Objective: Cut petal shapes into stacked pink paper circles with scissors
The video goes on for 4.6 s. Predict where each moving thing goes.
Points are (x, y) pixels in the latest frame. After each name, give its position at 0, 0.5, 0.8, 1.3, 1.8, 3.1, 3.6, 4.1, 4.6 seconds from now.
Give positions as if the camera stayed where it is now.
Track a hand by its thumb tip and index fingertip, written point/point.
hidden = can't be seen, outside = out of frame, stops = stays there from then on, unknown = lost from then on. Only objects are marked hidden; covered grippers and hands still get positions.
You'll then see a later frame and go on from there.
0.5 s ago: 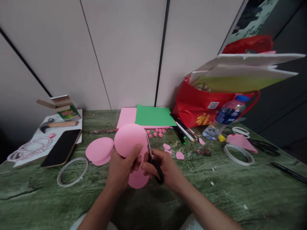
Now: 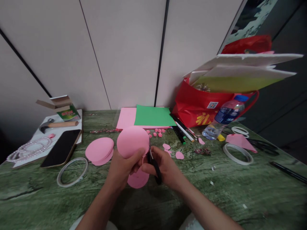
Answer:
left hand: (145, 150)/(139, 164) (144, 149)/(140, 163) (143, 148)/(138, 162) (146, 150)/(143, 159) (146, 150)/(142, 158) (146, 150)/(142, 161) (144, 148)/(138, 162) stops
right hand: (139, 171)/(145, 160) (140, 169)/(145, 160) (140, 165)/(146, 161) (140, 169)/(145, 161) (140, 168)/(145, 159) (142, 165)/(146, 156) (143, 163)/(148, 159) (141, 168)/(146, 158) (142, 166)/(147, 156)

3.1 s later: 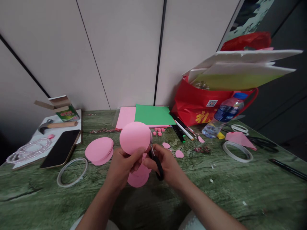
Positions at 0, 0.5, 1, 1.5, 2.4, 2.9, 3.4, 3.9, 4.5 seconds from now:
right hand: (141, 164)/(146, 155) (142, 162)/(148, 158) (140, 167)/(146, 157) (142, 165)/(147, 155) (140, 165)/(145, 162) (141, 170)/(147, 154) (141, 169)/(147, 156) (142, 164)/(147, 159) (140, 172)/(145, 158)

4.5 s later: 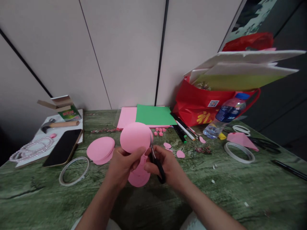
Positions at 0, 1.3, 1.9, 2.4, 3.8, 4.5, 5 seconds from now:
left hand: (145, 148)/(138, 161) (144, 144)/(142, 157) (148, 149)/(146, 158) (146, 149)/(141, 160) (145, 149)/(139, 158) (145, 148)/(139, 162) (146, 149)/(142, 159)

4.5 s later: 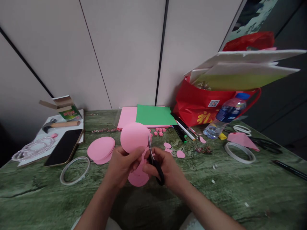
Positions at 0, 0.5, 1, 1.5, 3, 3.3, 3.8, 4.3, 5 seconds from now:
right hand: (139, 171)/(146, 160) (142, 168)/(147, 156) (143, 165)/(148, 159) (140, 173)/(146, 157) (139, 174)/(145, 162) (140, 174)/(146, 157) (141, 171)/(147, 158) stops

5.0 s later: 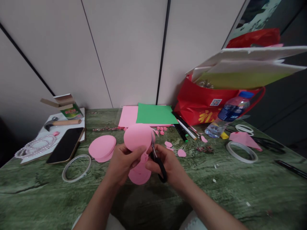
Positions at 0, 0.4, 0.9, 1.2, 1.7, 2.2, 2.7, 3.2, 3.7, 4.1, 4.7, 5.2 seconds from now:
left hand: (146, 148)/(139, 158) (144, 146)/(138, 155) (145, 145)/(138, 157) (146, 148)/(139, 159) (144, 146)/(139, 156) (142, 143)/(139, 153) (146, 147)/(139, 157) (144, 147)/(138, 155) (142, 143)/(137, 151) (144, 144)/(138, 158) (147, 148)/(142, 157) (145, 148)/(141, 157)
right hand: (142, 168)/(148, 155) (143, 166)/(148, 157) (139, 173)/(146, 159) (141, 172)/(147, 156) (141, 171)/(148, 158) (141, 170)/(147, 161) (141, 173)/(147, 156) (141, 171)/(148, 158) (141, 168)/(148, 160) (138, 173)/(145, 161) (140, 172)/(147, 156) (141, 170)/(148, 159)

